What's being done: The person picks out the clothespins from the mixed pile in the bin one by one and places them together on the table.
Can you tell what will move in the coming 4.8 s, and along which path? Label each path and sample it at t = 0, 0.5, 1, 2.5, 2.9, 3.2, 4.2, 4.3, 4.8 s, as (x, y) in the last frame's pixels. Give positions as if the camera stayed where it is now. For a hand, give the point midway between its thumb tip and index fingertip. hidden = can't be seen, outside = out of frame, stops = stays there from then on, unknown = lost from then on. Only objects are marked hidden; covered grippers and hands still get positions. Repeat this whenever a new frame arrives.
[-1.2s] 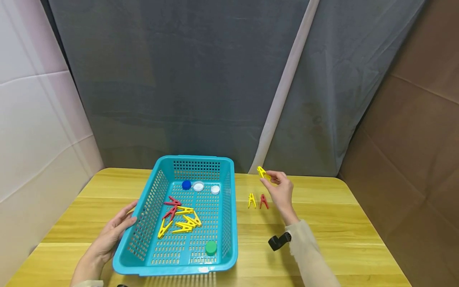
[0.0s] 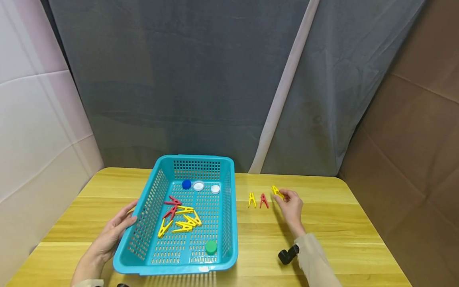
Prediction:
right hand: (267, 193) (266, 197) (265, 200) (261, 186) (253, 180) (244, 174) (212, 166) (209, 166) (193, 170)

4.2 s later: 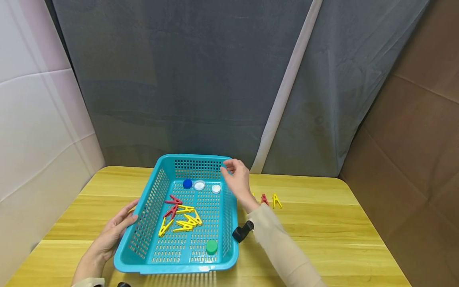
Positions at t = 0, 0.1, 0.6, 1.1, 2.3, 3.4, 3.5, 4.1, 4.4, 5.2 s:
right hand: (213, 166) (210, 166) (194, 170) (183, 175) (169, 198) (177, 211) (178, 210) (176, 205) (176, 208) (184, 204)

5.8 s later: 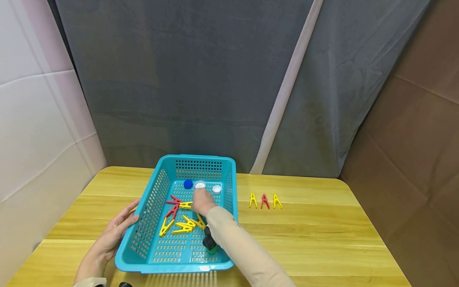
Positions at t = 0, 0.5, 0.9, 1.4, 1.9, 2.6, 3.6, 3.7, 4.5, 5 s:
yellow clothespin: (186, 206) (186, 188) (191, 183) (202, 178) (214, 174) (236, 177) (276, 182) (279, 185) (288, 197) (289, 201)
right hand: (186, 204) (182, 194) (187, 188) (195, 185) (206, 181) (229, 183) (266, 189) (270, 191) (279, 202) (279, 205)

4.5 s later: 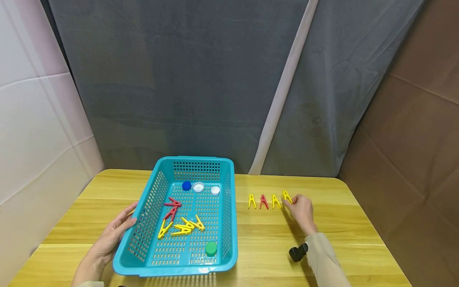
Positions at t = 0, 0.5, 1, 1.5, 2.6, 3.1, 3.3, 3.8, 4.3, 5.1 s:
right hand: (277, 202) (277, 205) (276, 207) (277, 201) (244, 180) (226, 173) (220, 171) (206, 170) (191, 171) (176, 179)

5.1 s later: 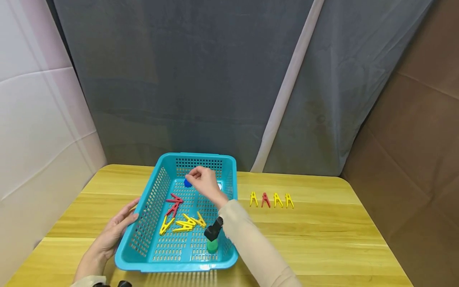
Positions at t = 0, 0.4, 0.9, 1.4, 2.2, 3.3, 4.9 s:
red clothespin: (175, 199) (175, 199) (175, 199) (173, 199) (174, 200) (182, 200) (188, 196)
right hand: (178, 176) (171, 178) (167, 189) (169, 198) (168, 200) (173, 202) (183, 197)

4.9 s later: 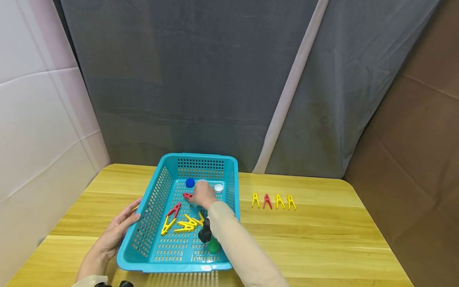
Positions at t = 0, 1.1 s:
red clothespin: (189, 196) (195, 180)
right hand: (184, 197) (185, 184)

